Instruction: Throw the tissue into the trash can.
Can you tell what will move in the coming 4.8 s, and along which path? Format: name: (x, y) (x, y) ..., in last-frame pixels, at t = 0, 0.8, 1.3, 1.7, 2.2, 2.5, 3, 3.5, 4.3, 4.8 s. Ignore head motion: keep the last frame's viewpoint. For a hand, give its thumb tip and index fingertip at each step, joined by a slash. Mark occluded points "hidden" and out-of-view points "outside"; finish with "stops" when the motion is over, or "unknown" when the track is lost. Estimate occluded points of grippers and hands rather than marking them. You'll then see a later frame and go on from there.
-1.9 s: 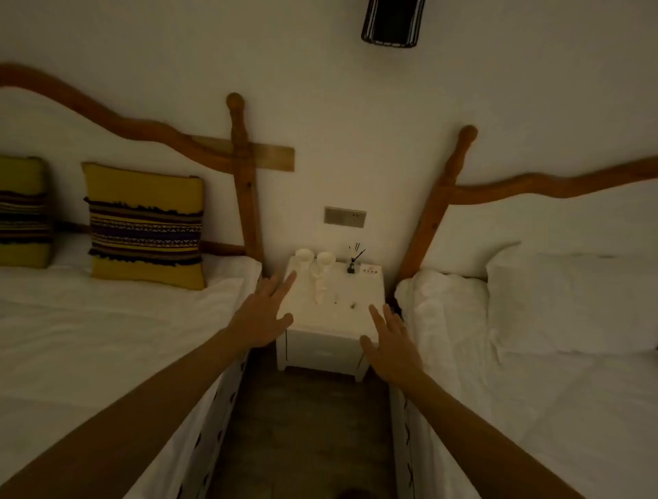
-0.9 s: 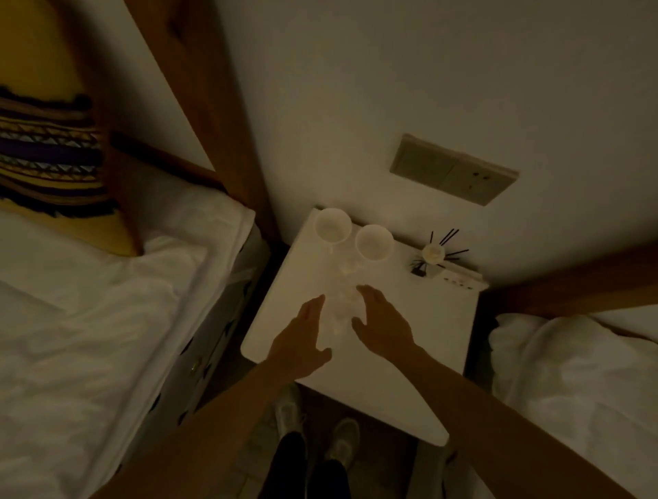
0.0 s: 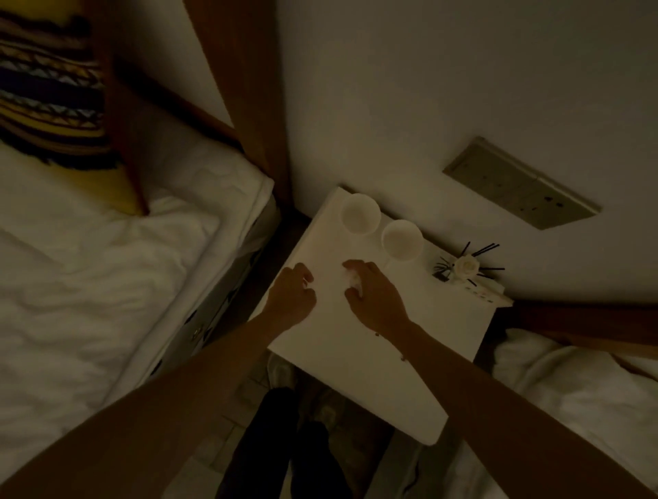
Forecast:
crumpled white tissue: (306, 282) outside outside hidden hidden hidden hidden hidden hidden hidden
left hand: (304, 292)/(308, 282) outside unknown
right hand: (350, 291)/(346, 264) outside unknown

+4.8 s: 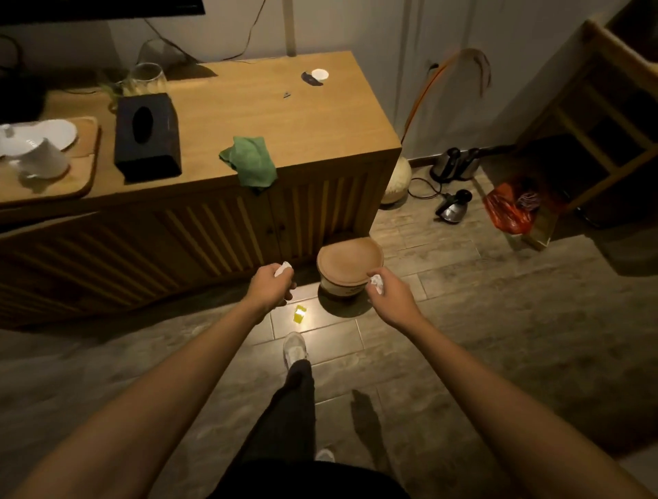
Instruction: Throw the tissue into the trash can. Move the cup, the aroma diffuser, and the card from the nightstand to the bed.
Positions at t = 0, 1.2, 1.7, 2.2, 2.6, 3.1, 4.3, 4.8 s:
crumpled white tissue: (283, 270) hidden (339, 268) (343, 260) hidden hidden hidden hidden
crumpled white tissue: (377, 283) hidden (366, 272) hidden hidden hidden hidden hidden
round brown trash can lid: (350, 260) (350, 260) (350, 260) (350, 260) (348, 245) (336, 260) (336, 260) hidden
left hand: (289, 269)/(293, 281) (338, 255)/(346, 255) (340, 270)/(344, 269) (344, 260)/(340, 261) (326, 235)/(316, 220) (304, 152)/(299, 127) outside unknown
right hand: (369, 283)/(369, 273) (368, 252)/(364, 255) (360, 275)/(360, 271) (362, 266)/(365, 258) (370, 233)/(381, 222) (355, 169)/(371, 147) (50, 271)/(26, 253) outside

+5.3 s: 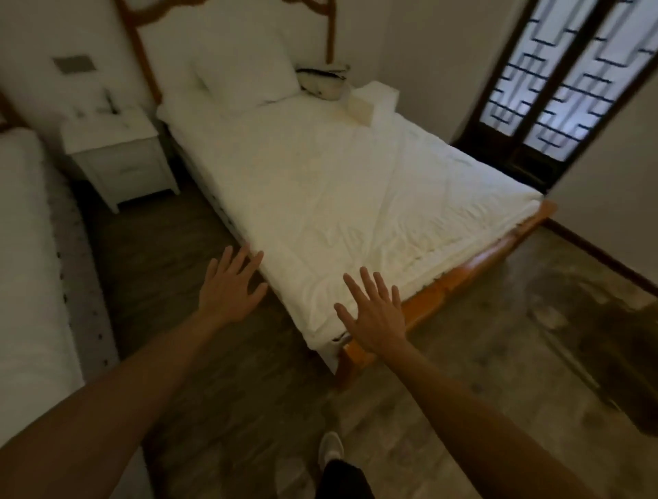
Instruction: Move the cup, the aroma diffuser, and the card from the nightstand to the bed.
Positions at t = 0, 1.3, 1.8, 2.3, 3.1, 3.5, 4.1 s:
left hand: (266, 281)/(258, 250) (74, 139)/(54, 128) (76, 107)/(60, 99) (53, 91)/(38, 85) (63, 96)/(44, 96) (73, 104)/(52, 99) (84, 115)/(67, 110)
right hand: (338, 302)/(349, 272) (128, 132)/(132, 122) (110, 90)/(114, 86) (107, 79)/(109, 73) (91, 92)/(93, 91) (86, 107)/(86, 99) (95, 116)/(88, 108)

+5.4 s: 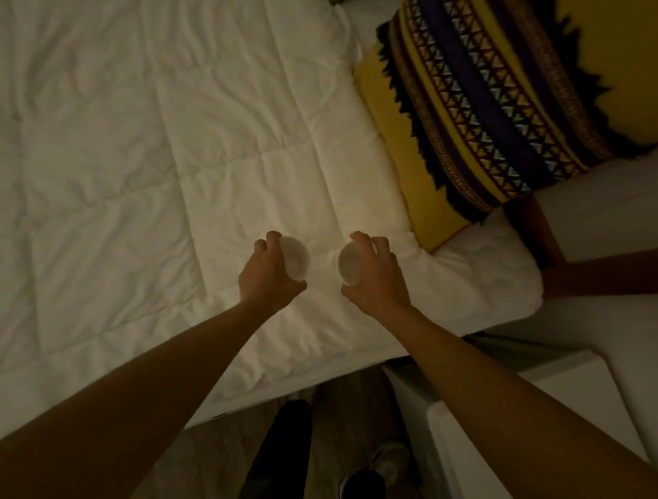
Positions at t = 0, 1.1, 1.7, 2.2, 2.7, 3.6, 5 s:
white cup: (356, 263) (339, 270) stops
reed aroma diffuser with white flower: outside outside outside outside outside (616, 459) (135, 293)
small white printed card: outside outside outside outside outside (653, 498) (213, 283)
left hand: (307, 284)/(280, 244) (345, 317)/(328, 234) (554, 489)/(591, 405) outside outside (586, 460)/(620, 467) (166, 296)/(140, 281)
right hand: (344, 285)/(354, 234) (401, 303)/(444, 249) (576, 486)/(637, 456) outside outside outside (226, 282)/(219, 272)

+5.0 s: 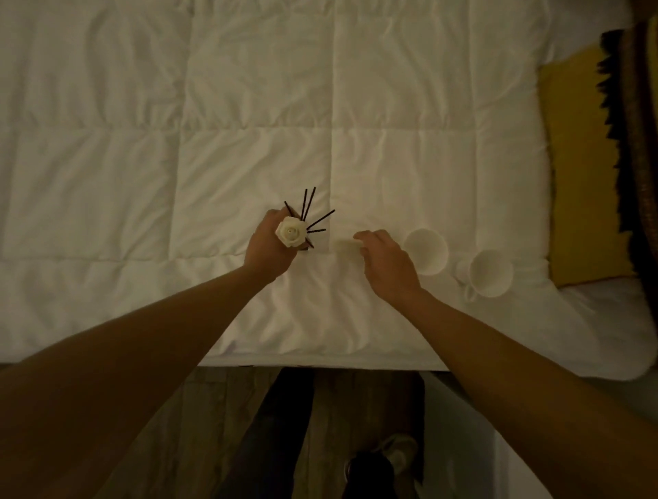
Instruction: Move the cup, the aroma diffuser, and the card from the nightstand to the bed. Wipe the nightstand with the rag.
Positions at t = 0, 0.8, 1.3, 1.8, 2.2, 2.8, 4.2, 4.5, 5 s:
small white printed card: (349, 245) (349, 247) (362, 276) (362, 276) hidden hidden hidden hidden hidden
left hand: (309, 243)/(301, 223) (306, 264)/(259, 197) (111, 342)/outside unknown
right hand: (367, 249)/(357, 236) (367, 257)/(357, 223) (230, 222)/(227, 139) unknown

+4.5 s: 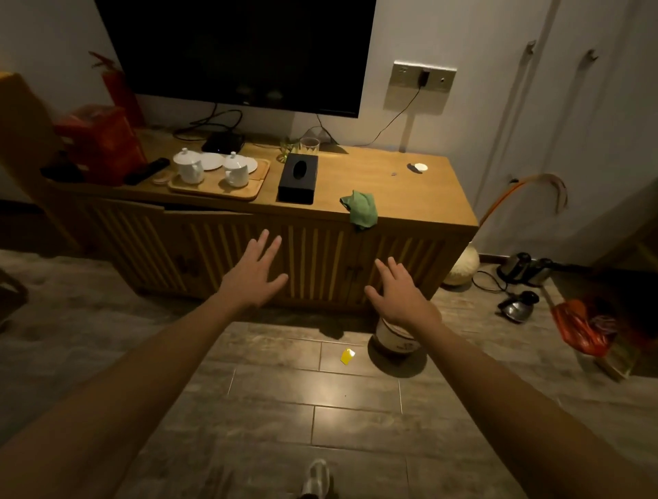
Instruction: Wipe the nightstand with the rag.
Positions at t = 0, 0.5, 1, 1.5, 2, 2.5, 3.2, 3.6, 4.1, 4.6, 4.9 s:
green rag: (361, 208) (361, 208) (360, 207) (365, 209) (361, 180) (299, 185) (138, 368) outside outside hidden hidden
left hand: (287, 272)/(277, 233) (322, 203)/(315, 180) (350, 191)/(348, 174) (364, 190)/(361, 177) (359, 160)/(354, 164) (290, 168)/(287, 173) (104, 370)/(92, 377) outside unknown
right hand: (367, 285)/(380, 256) (369, 217)/(376, 202) (366, 207)/(375, 201) (368, 197)/(363, 191) (364, 170)/(362, 166) (303, 170)/(305, 174) (137, 337)/(126, 339) outside unknown

